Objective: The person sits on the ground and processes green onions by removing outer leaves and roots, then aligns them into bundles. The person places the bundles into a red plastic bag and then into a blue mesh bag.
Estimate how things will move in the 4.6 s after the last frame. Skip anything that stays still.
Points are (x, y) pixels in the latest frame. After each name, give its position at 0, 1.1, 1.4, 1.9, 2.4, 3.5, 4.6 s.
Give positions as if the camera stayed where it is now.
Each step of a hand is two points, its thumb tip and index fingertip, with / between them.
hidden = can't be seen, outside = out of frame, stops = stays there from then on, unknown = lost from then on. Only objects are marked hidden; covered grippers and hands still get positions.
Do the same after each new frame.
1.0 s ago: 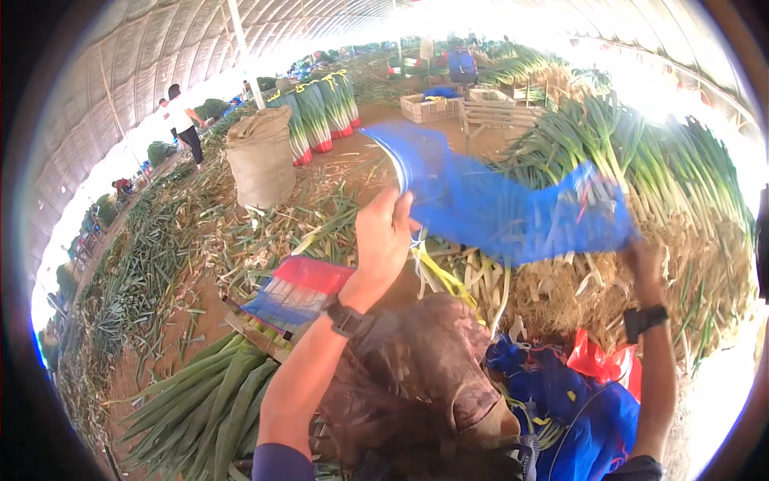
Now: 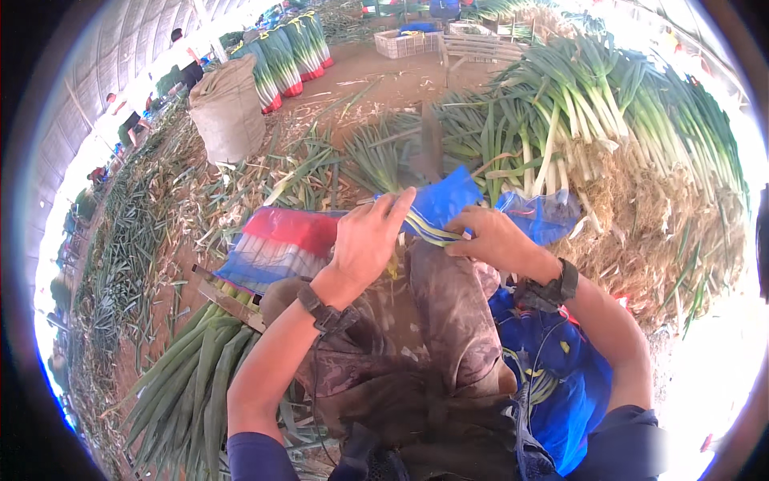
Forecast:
blue mesh bag with yellow drawstring: (451, 204) (417, 206) (419, 174) (422, 204) (368, 210) (360, 260) (296, 171)
left hand: (387, 223)/(411, 188) (408, 271)/(417, 250) (387, 277)/(380, 276) (348, 203)/(349, 203) (253, 175)/(264, 165) (226, 201)/(238, 189) (254, 208)/(253, 210)
right hand: (452, 250)/(451, 231) (418, 135)/(406, 146) (421, 87)/(413, 103) (450, 136)/(442, 155) (426, 252)/(431, 250) (463, 312)/(474, 312) (322, 206)/(329, 207)

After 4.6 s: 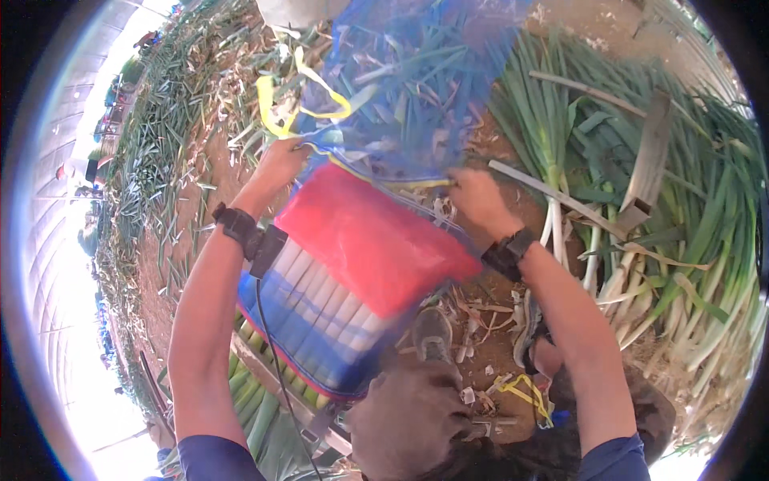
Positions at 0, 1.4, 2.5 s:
blue mesh bag with yellow drawstring: (402, 90) (379, 249) (338, 381)
left hand: (307, 146)/(307, 141) (241, 266)/(242, 262) (343, 442)/(336, 437)
right hand: (438, 179)/(449, 178) (390, 386)/(397, 375) (493, 438)/(485, 412)

